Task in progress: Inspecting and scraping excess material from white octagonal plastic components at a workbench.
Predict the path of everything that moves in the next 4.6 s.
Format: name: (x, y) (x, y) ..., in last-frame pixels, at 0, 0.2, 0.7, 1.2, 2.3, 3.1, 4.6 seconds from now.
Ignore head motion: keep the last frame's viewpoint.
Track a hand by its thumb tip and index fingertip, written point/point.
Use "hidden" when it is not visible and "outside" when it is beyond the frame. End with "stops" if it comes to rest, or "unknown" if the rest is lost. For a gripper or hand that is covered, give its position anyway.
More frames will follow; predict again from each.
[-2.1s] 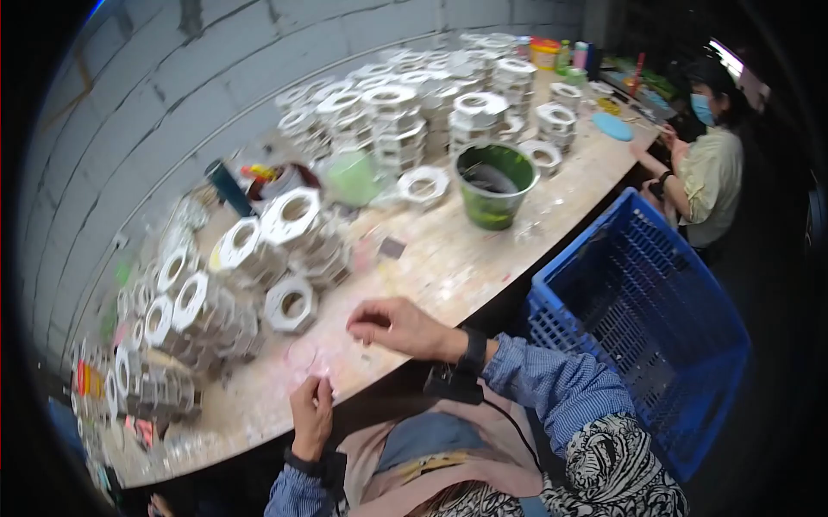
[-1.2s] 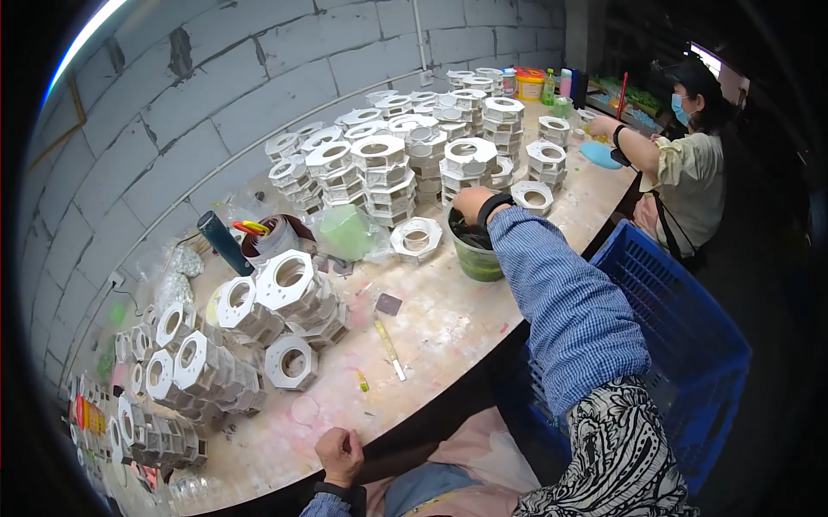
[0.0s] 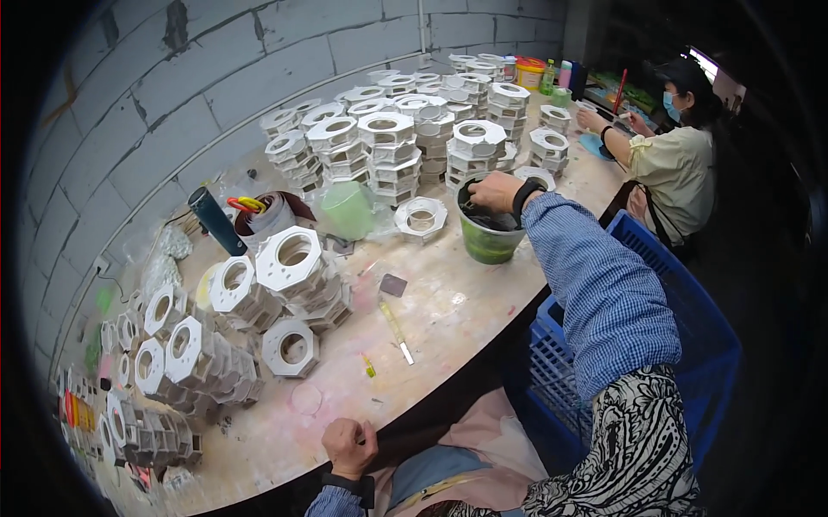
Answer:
large gray-backed sandpaper piece: hidden hidden hidden hidden (350, 407) (362, 420) (344, 412)
left hand: (366, 424)/(359, 435) (366, 423)/(359, 435) (366, 424)/(359, 435) (366, 425)/(360, 434) (345, 405)/(350, 405) (358, 419)/(356, 425) (336, 409)/(333, 420)
right hand: (485, 202)/(481, 201) (482, 203)/(480, 202) (479, 208)/(475, 205) (484, 201)/(483, 195) (349, 351)/(347, 347) (347, 247)/(350, 247) (609, 504)/(614, 494)

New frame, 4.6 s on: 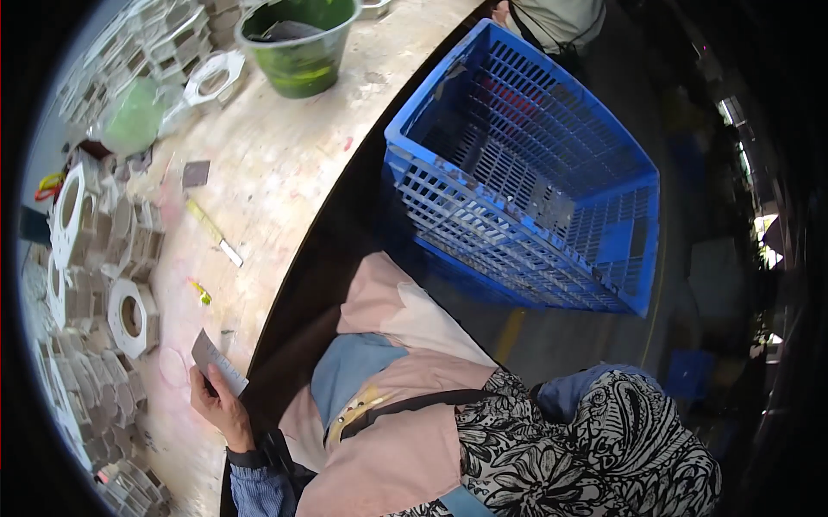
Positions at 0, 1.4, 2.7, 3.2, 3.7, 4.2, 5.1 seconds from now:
large gray-backed sandpaper piece: (219, 363) hidden (487, 396) (422, 345) (450, 350) (397, 359) (377, 370)
left hand: (208, 365)/(215, 379) (143, 431)/(135, 413) (475, 399)/(482, 396) (423, 333)/(425, 331) (453, 350)/(449, 348) (397, 355)/(396, 351) (374, 370)/(373, 373)
right hand: (564, 359)/(565, 345) (506, 320)/(518, 321) (102, 277)/(114, 270) (487, 337)/(481, 336) (500, 376)/(503, 381) (550, 339)/(539, 349) (488, 338)/(498, 342)

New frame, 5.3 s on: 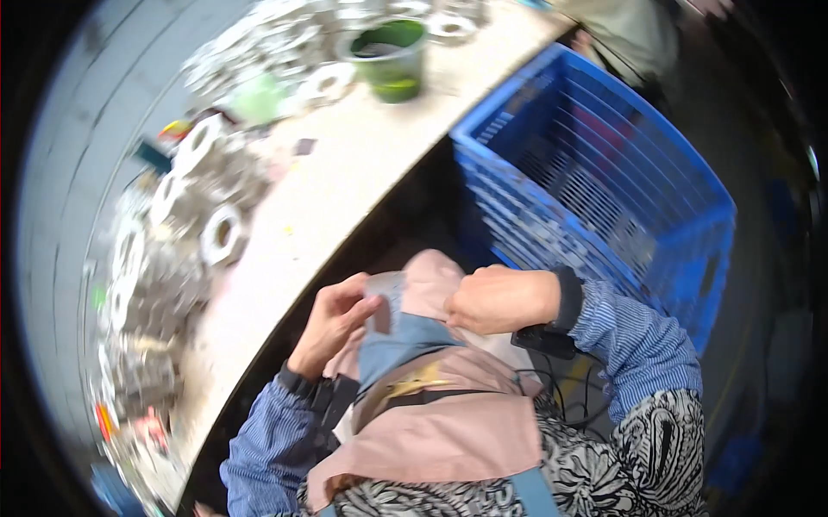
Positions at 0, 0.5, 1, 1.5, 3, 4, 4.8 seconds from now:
white octagonal plastic frame: (224, 235) (224, 235) (224, 235) (224, 235) (224, 235) (257, 315) (240, 313)
large gray-backed sandpaper piece: (384, 301) (239, 320) (233, 325) (241, 324) (276, 255) (272, 279) (246, 294)
left hand: (382, 298)/(386, 305) (265, 301)/(282, 297) (260, 307)/(276, 301) (274, 314)/(269, 302) (237, 249)/(225, 242) (229, 320)/(250, 314) (255, 328)/(248, 297)
right hand: (452, 325)/(469, 317) (268, 303)/(275, 293) (292, 295)/(265, 300) (274, 303)/(283, 298) (304, 243)/(321, 258) (298, 251)/(289, 268) (287, 258)/(280, 286)

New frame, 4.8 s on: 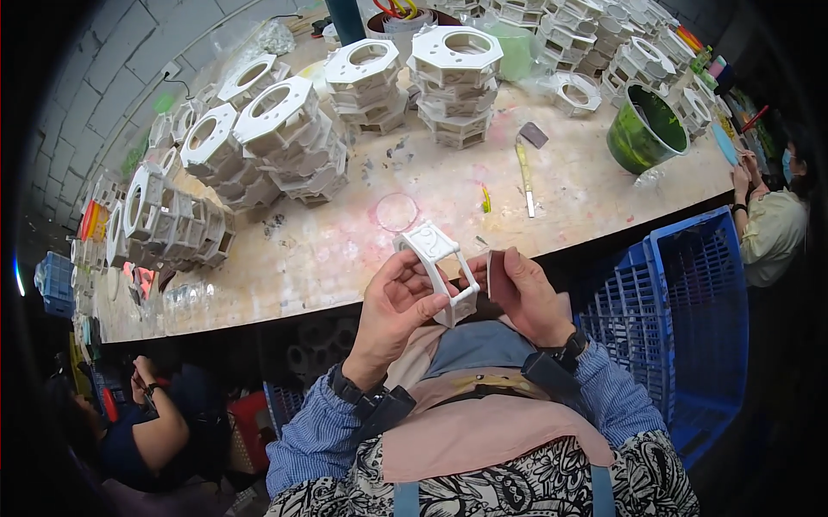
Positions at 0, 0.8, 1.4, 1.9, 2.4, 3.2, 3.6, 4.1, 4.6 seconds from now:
white octagonal plastic frame: (436, 271) (430, 271) (408, 269) (405, 277) (417, 272) (414, 270) (426, 286) (430, 290) (427, 294)
large gray-backed sandpaper piece: (495, 275) (501, 278) (447, 228) (443, 198) stops
yellow-handled scraping knife: (525, 178) (525, 178) (525, 178) (530, 185) (552, 216) (553, 290) (548, 309) (554, 310) (559, 327)
left hand: (449, 300)/(435, 251) (460, 301)/(442, 257) (438, 296)/(416, 255) (419, 297)/(403, 258) (433, 292)/(416, 254) (449, 303)/(403, 242) (456, 327)/(435, 263) stops
right hand: (513, 248)/(471, 260) (501, 266)/(494, 273) (443, 214)/(467, 215) (537, 201)/(530, 193) (537, 210)/(536, 205) (520, 276)/(501, 295) (495, 296)/(511, 307) (508, 283)/(519, 318) (506, 305)/(518, 346)

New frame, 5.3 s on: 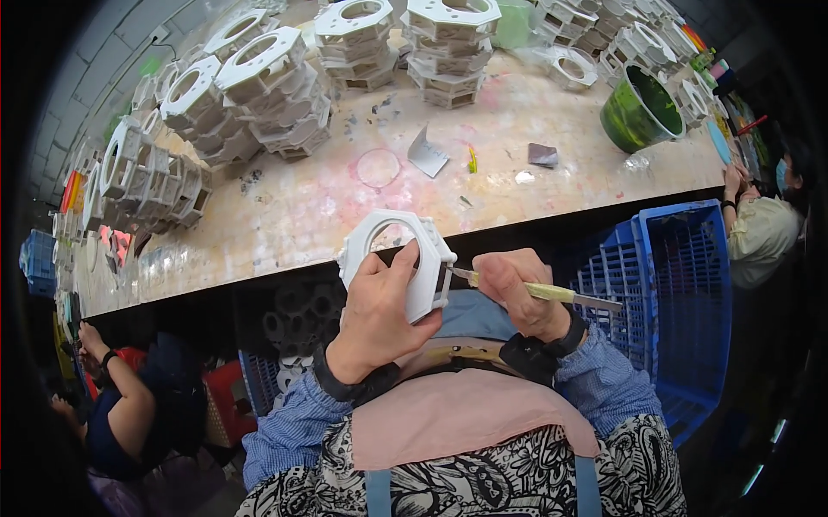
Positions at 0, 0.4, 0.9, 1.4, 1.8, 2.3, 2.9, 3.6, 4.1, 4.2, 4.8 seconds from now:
white octagonal plastic frame: (397, 262) (403, 269) (386, 270) (380, 293) (365, 309) (360, 319) (362, 314) (352, 338) (355, 333) (355, 333) (351, 338)
yellow-handled scraping knife: (540, 291) (538, 311) (510, 357) (498, 389) (492, 395) (493, 394) (491, 387) (479, 386) (474, 388) stops
left hand: (430, 308)/(420, 237) (439, 310)/(423, 245) (417, 320)/(403, 248) (411, 349)/(415, 292) (392, 368)/(394, 312) (393, 375)/(391, 313) (394, 376)/(397, 312) (381, 394)/(379, 340) stops
right hand: (487, 258)/(499, 297) (499, 258)/(500, 307) (457, 352)/(487, 332) (452, 372)/(475, 354) (452, 371)/(461, 362) (450, 383)/(459, 374) (444, 379)/(460, 367) (445, 377)/(455, 371) (437, 392)/(441, 384) (438, 388)/(445, 380) (443, 393)/(446, 387)

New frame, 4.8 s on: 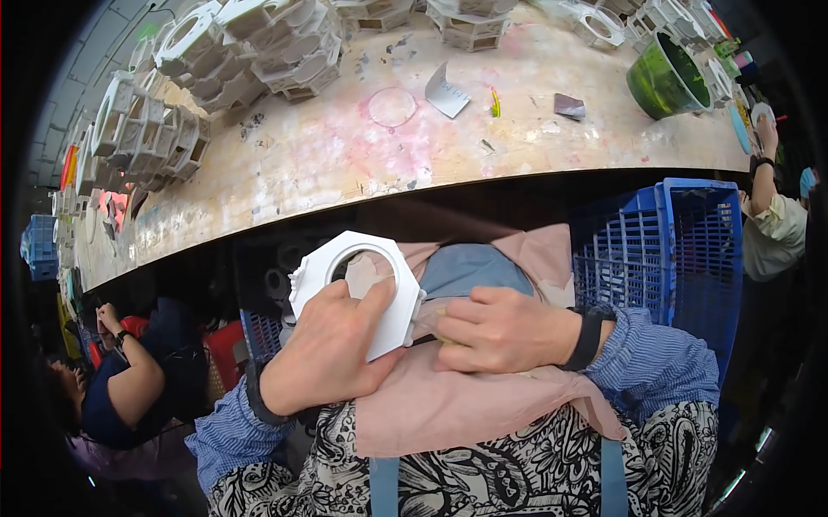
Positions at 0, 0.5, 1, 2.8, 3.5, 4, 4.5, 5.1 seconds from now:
white octagonal plastic frame: (357, 291) (354, 290) (344, 288) (369, 199) (370, 211) (396, 239) (392, 248) (376, 276)
yellow-handled scraping knife: (492, 352) (494, 346) (508, 344) (554, 126) (588, 193) (514, 341) (507, 357) (504, 372)
left hand: (395, 351)/(391, 292) (387, 350)/(387, 297) (389, 353)/(382, 294) (417, 245)/(393, 182) (422, 255)/(396, 187) (440, 305)/(439, 239) (433, 312)/(435, 250) (410, 351)/(409, 282)
right hand: (457, 354)/(461, 348) (455, 342)/(465, 333) (459, 347)/(473, 330) (561, 146)/(550, 131) (572, 156)/(563, 198) (470, 357)/(499, 330) (463, 359)/(486, 338) (463, 381)/(485, 358)

